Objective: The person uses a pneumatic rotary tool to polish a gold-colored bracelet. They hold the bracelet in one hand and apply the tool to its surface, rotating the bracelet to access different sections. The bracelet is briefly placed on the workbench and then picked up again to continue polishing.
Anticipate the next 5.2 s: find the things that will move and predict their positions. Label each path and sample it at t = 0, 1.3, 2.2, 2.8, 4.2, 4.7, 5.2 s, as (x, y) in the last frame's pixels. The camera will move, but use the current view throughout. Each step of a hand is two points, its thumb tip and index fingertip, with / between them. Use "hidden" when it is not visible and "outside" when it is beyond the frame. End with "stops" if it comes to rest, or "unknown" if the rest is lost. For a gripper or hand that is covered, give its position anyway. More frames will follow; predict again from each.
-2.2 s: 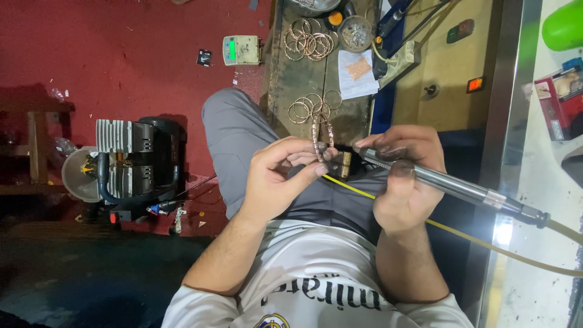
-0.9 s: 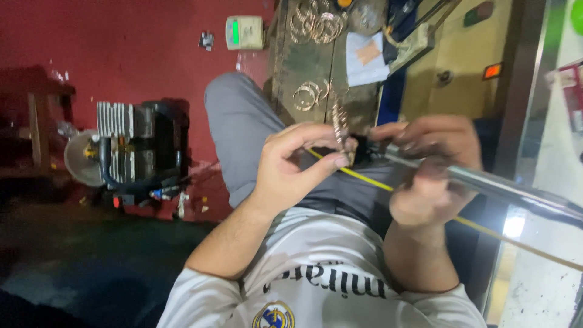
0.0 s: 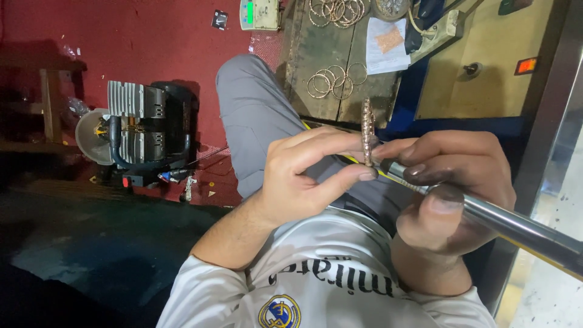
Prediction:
gold patterned bracelet: (367, 133) (347, 137) (351, 136) (349, 137) (356, 129) (362, 126) (353, 125)
silver pneumatic rotary tool: (483, 212) (481, 206) (493, 210) (483, 203) (476, 199) (476, 202) (468, 200)
left hand: (371, 171)/(367, 145) (372, 164)/(360, 147) (380, 157)/(367, 143) (375, 157)/(366, 146) (370, 157)/(361, 145) (367, 160)/(364, 145) (363, 153)/(362, 148)
right hand: (445, 192)/(422, 170) (459, 179)/(413, 166) (441, 181)/(420, 163) (447, 182)/(421, 160) (444, 178)/(419, 164) (441, 182)/(414, 169) (440, 183)/(411, 169)

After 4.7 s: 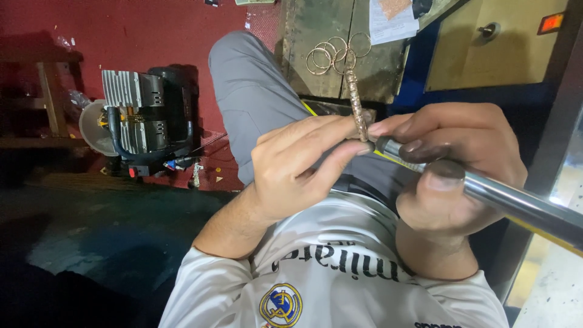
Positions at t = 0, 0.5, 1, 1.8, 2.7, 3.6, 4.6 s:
gold patterned bracelet: (356, 106) (345, 105) (351, 110) (360, 109) (337, 118) (348, 110) (342, 105)
silver pneumatic rotary tool: (485, 190) (475, 188) (471, 185) (459, 177) (461, 177) (458, 175) (450, 173)
right hand: (442, 170)/(415, 152) (440, 171)/(411, 152) (441, 172)/(418, 146) (441, 167)/(418, 148) (439, 164)/(421, 145) (439, 166)/(418, 148) (433, 162)/(414, 145)

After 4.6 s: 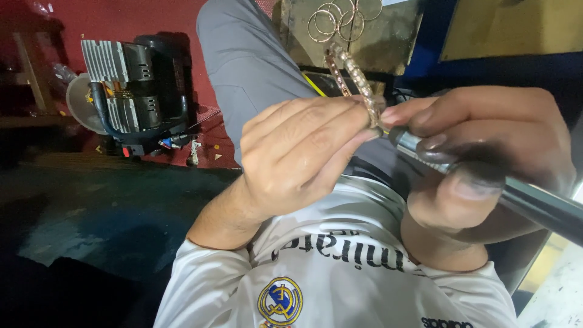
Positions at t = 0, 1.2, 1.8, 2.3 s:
gold patterned bracelet: (353, 87) (338, 102) (345, 98) (356, 92)
left hand: (375, 127)/(368, 116) (380, 132)/(365, 117) (377, 137)/(366, 119) (373, 140)/(366, 120)

